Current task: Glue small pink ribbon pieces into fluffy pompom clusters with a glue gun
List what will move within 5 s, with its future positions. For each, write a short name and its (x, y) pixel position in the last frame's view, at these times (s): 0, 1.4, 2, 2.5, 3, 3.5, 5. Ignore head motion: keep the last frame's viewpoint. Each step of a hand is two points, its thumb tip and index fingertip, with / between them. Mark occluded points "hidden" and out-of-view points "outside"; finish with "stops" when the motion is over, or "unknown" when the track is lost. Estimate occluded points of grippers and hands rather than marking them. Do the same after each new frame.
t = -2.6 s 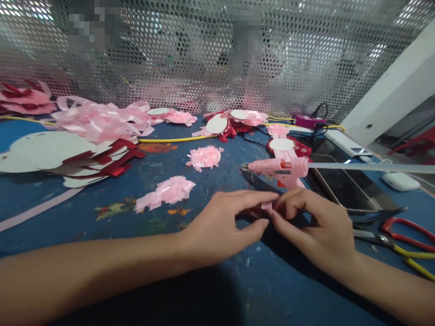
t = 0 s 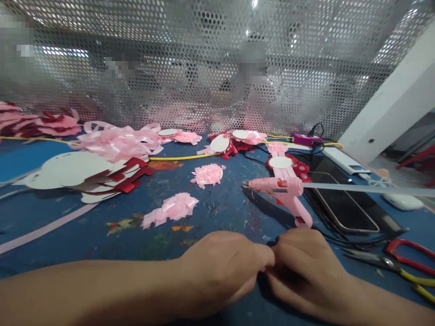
left hand: (258, 271)/(264, 276) (263, 282)/(253, 290) (250, 270)/(247, 277) (209, 159)/(216, 162) (204, 162)/(213, 162) (192, 159)/(203, 163) (197, 173)/(204, 165)
right hand: (270, 263)/(276, 274) (270, 267)/(286, 287) (268, 259)/(283, 281) (263, 260)/(278, 277) (265, 260)/(279, 277) (264, 261)/(281, 280) (263, 263)/(282, 282)

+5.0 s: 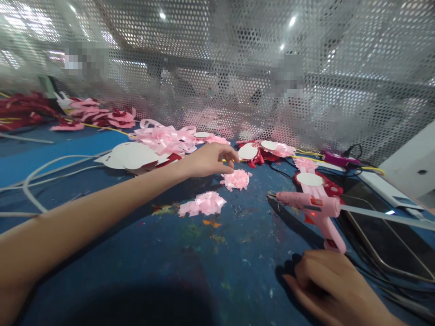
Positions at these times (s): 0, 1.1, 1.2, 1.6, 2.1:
small pink ribbon piece: hidden hidden (223, 203) (242, 235) (239, 234)
left hand: (231, 173)/(236, 167) (215, 194)/(212, 200) (220, 199)/(214, 202) (246, 241)/(237, 236) (238, 231)/(241, 227)
right hand: (290, 270)/(309, 295) (324, 254)/(352, 284) (323, 225)/(347, 241) (303, 223)/(305, 215) (308, 219)/(306, 217)

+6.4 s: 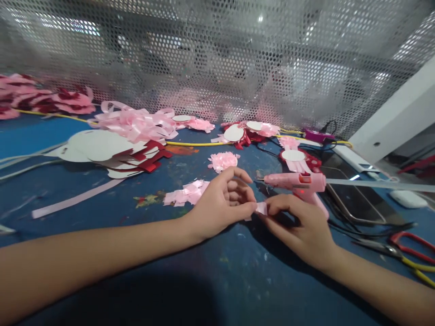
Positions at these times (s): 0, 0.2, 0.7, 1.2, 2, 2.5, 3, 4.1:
small pink ribbon piece: (261, 208) (261, 206) (266, 204) (269, 206) (271, 209) (269, 208) (268, 209) (266, 216)
left hand: (260, 207)/(248, 186) (260, 204)/(251, 185) (257, 202)/(255, 192) (262, 209)/(267, 211) (261, 210)/(268, 214) (259, 208)/(266, 214) (255, 207)/(263, 209) (255, 214)/(265, 212)
right hand: (266, 213)/(270, 219) (271, 211)/(268, 213) (273, 209)/(268, 214) (273, 212)/(272, 217) (275, 213)/(277, 219) (274, 216)/(280, 214) (273, 215)/(275, 215) (271, 219)/(282, 217)

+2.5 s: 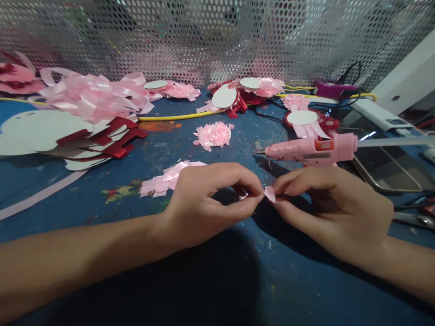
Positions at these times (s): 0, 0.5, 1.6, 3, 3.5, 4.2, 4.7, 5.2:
small pink ribbon piece: (270, 194) (268, 195) (266, 204) (265, 207) hidden hidden hidden hidden
left hand: (257, 195)/(266, 203) (251, 194)/(262, 198) (252, 201)/(265, 200) (254, 213)/(266, 211) (242, 164)/(243, 166) (200, 122)/(183, 103) (200, 118)/(196, 117) (202, 128)/(197, 120)
right hand: (277, 202)/(286, 203) (276, 202)/(279, 204) (274, 205)/(289, 206) (273, 209)/(287, 222) (263, 210)/(285, 226) (264, 213)/(282, 229) stops

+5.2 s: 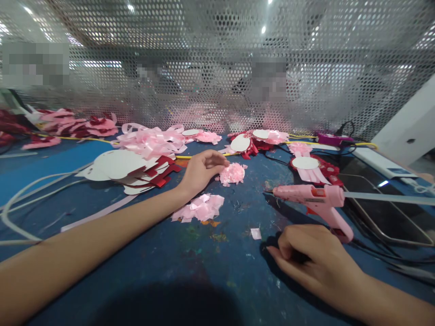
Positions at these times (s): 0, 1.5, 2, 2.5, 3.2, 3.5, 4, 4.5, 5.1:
left hand: (227, 168)/(224, 162) (221, 153)/(218, 150) (222, 153)/(222, 149) (260, 236)/(282, 238) (255, 237)/(279, 236) (261, 251)/(281, 251) (268, 267)/(287, 271) (272, 274)/(285, 278) (275, 282)/(296, 299)
right hand: (274, 247)/(294, 265) (273, 246)/(291, 264) (274, 248)/(293, 266) (278, 260)/(266, 248) (290, 280)/(267, 240) (291, 286)/(266, 261) (284, 293)/(256, 281) (280, 301)/(256, 286) (285, 305)/(254, 291)

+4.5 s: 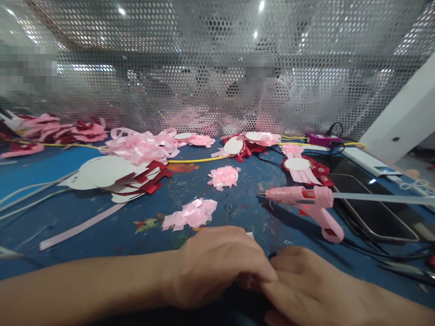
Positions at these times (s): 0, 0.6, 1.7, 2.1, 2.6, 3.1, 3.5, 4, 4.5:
left hand: (261, 285)/(275, 289) (263, 295)/(285, 311) (269, 251)/(275, 261) (265, 250)/(255, 241) (267, 254)/(255, 248) (256, 269)/(267, 264) (250, 251)/(264, 251) (256, 280)/(277, 271) (259, 294)/(283, 278)
right hand: (272, 312)/(248, 296) (276, 317)/(245, 303) (278, 259)/(260, 226) (277, 252)/(261, 247) (282, 251)/(265, 251) (287, 244)/(271, 242) (283, 245)/(269, 248) (291, 251)/(273, 252) (294, 252)/(279, 259)

